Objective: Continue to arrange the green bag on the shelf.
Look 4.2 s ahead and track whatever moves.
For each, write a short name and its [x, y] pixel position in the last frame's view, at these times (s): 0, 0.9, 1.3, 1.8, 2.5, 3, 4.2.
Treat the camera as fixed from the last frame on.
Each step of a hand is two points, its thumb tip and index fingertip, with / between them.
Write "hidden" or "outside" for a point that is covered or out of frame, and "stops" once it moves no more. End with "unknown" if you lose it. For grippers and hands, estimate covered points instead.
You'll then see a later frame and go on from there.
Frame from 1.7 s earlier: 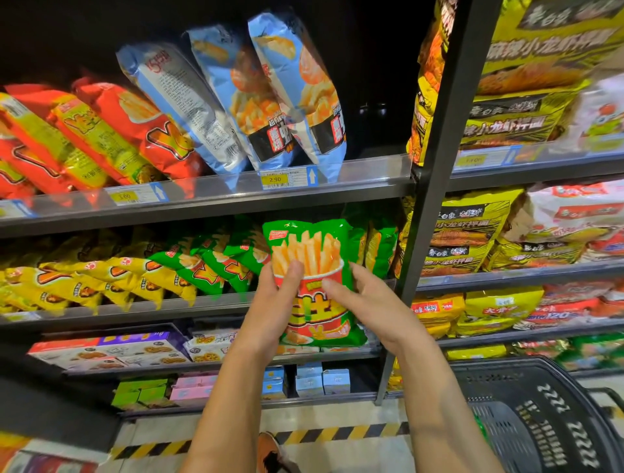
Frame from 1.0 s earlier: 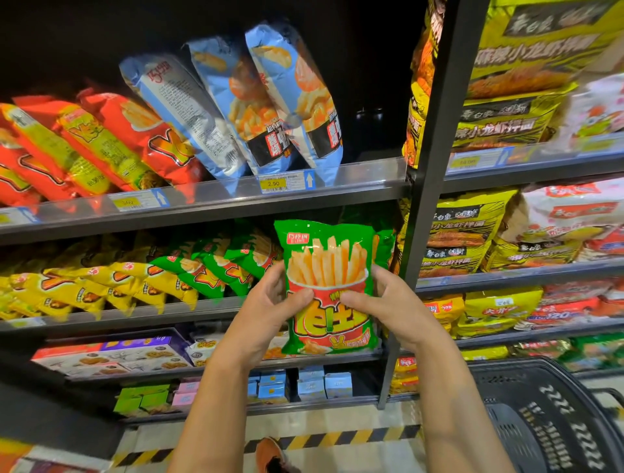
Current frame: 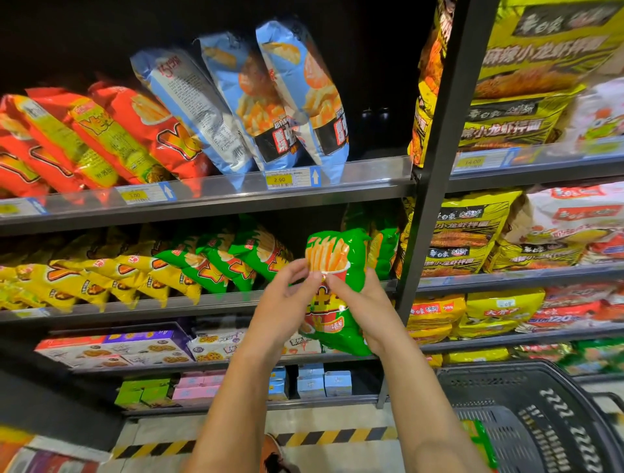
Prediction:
green bag of potato sticks: [337, 288] [312, 278] [300, 263] [282, 240] [289, 238] [287, 240] [275, 243]
green bag of potato sticks: [355, 218] [355, 218] [355, 218] [355, 218] [340, 226] [332, 235] [326, 291]
left hand: [318, 270]/[310, 256] [299, 280]/[305, 273] [301, 279]/[295, 268] [296, 247]/[260, 244] [313, 250]/[282, 252] [309, 258]/[283, 262] [325, 280]/[320, 273]
right hand: [326, 274]/[340, 258] [328, 274]/[324, 267] [325, 269]/[330, 257] [333, 243]/[373, 231] [335, 244]/[368, 241] [344, 246]/[364, 243] [351, 266]/[345, 269]

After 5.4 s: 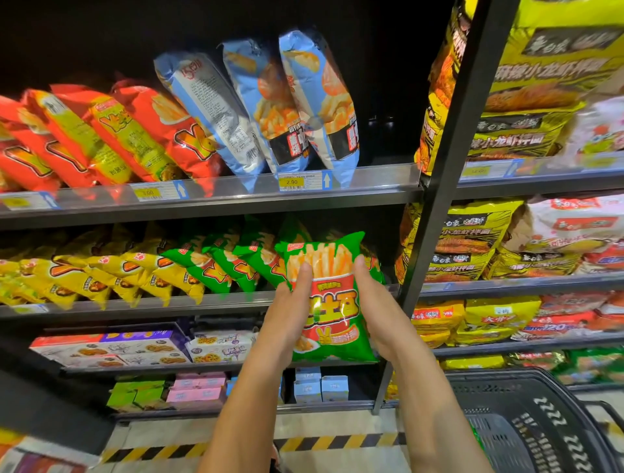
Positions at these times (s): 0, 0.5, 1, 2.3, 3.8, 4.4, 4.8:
green bag of potato sticks: [328, 297] [307, 283] [330, 276] [333, 294] [312, 272] [291, 256] [289, 256]
green bag of potato sticks: [371, 263] [371, 263] [371, 263] [371, 263] [371, 263] [337, 250] [343, 253]
left hand: [304, 253]/[304, 273] [280, 267]/[315, 278] [324, 293]/[314, 269] [317, 268]/[298, 267] [308, 281]/[305, 267] [301, 262]/[272, 254] [298, 266]/[268, 255]
right hand: [352, 256]/[325, 272] [375, 247]/[334, 266] [340, 306]/[342, 274] [340, 273]/[336, 272] [331, 275]/[332, 259] [332, 269]/[352, 246] [338, 268]/[351, 257]

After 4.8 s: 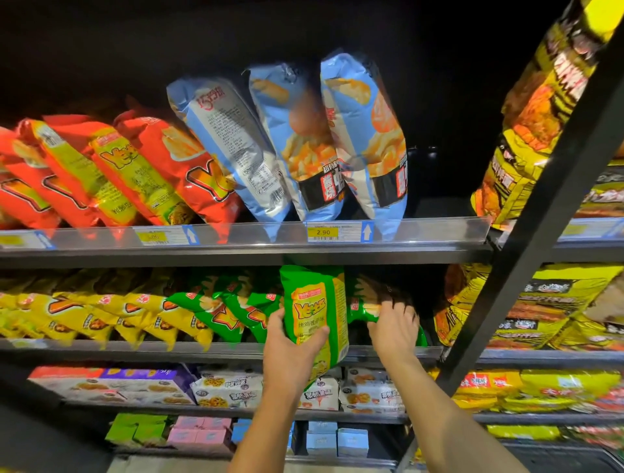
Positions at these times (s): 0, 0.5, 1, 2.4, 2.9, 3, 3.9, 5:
green bag of potato sticks: [314, 316] [343, 316] [361, 301] [370, 301] [386, 320] stops
green bag of potato sticks: [375, 304] [392, 295] [417, 327] [433, 348] [429, 370] [432, 376] [472, 402] [393, 402]
left hand: [324, 327]/[288, 309] [353, 321]/[311, 304] [379, 302]/[341, 296] [372, 313]/[339, 322] [390, 332]/[375, 331] [388, 335]/[389, 336] [319, 313]/[357, 338] [352, 337]/[367, 336]
right hand: [368, 321]/[383, 308] [388, 308]/[402, 291] [414, 340]/[437, 313] [428, 350]/[445, 332] [431, 357]/[430, 347] [435, 359]/[426, 348] [495, 377]/[423, 366] [428, 377]/[397, 347]

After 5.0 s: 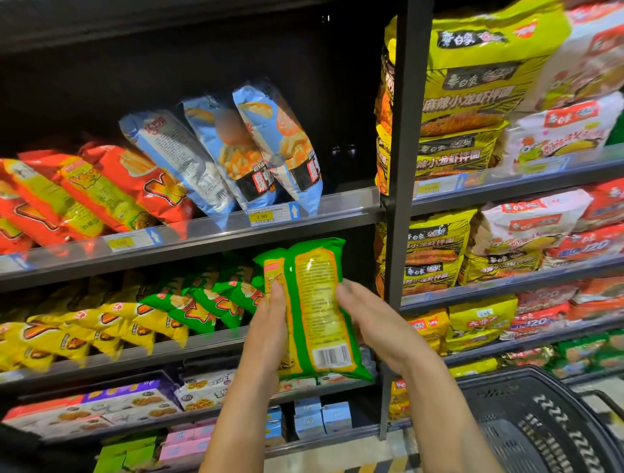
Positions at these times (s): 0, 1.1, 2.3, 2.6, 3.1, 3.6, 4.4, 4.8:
green bag of potato sticks: [312, 310] [327, 311] [299, 310] [313, 298] [307, 295] [334, 288] [332, 259] [327, 263]
left hand: [280, 274]/[300, 282] [306, 285]/[315, 300] [295, 301]/[294, 289] [300, 304]/[300, 286] [307, 294]/[287, 285] [320, 306]/[321, 282] [280, 314]/[268, 286] [278, 309]/[268, 282]
right hand: [331, 289]/[322, 286] [339, 280]/[339, 308] [321, 296]/[326, 275] [325, 300]/[331, 278] [331, 289]/[345, 270] [323, 311]/[338, 279] [324, 274]/[341, 261] [325, 274]/[335, 265]

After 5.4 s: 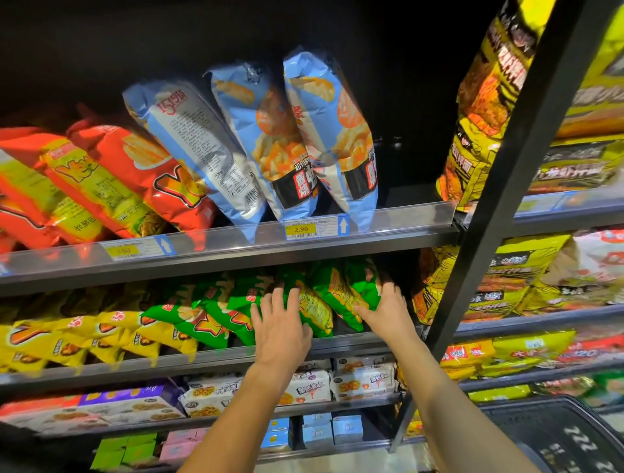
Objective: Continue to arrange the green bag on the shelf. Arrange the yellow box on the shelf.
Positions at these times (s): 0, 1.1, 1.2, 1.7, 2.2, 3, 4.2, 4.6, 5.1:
green bag of potato sticks: [365, 284] [390, 326] [390, 326] [390, 326] hidden hidden hidden hidden hidden
left hand: [306, 320]/[293, 284] [403, 419]/[365, 341] outside/[414, 385] unknown
right hand: [355, 309]/[377, 293] [509, 449]/[557, 377] outside unknown

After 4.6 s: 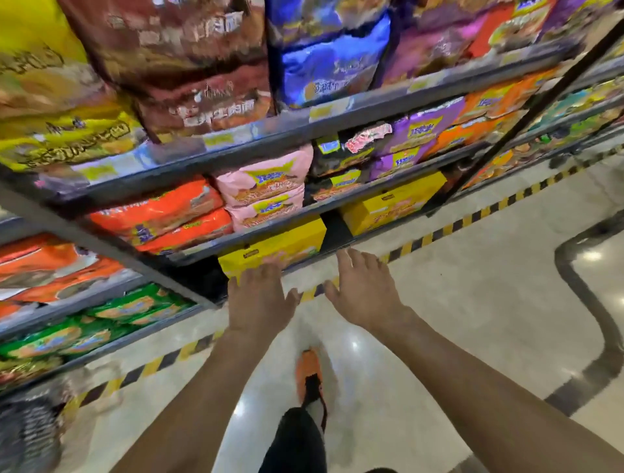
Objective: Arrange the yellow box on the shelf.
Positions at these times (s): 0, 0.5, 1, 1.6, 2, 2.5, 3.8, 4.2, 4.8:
yellow cardboard box of bread: [274, 249] [274, 249] [271, 247] [271, 244] [279, 262] [303, 308] [323, 336] [330, 344] [339, 360]
left hand: [296, 285]/[278, 262] [273, 275]/[254, 262] [234, 256]/[223, 262] [233, 256]/[227, 260] [243, 272]/[242, 279] [269, 335]/[263, 334] [293, 362]/[277, 362] [308, 368]/[290, 374] [329, 385]/[302, 376]
right hand: [325, 281]/[342, 252] [308, 259]/[318, 242] [308, 230]/[327, 224] [307, 229]/[323, 222] [317, 243]/[333, 237] [346, 299]/[355, 292] [332, 344]/[355, 336] [318, 359]/[342, 347] [349, 371]/[354, 351]

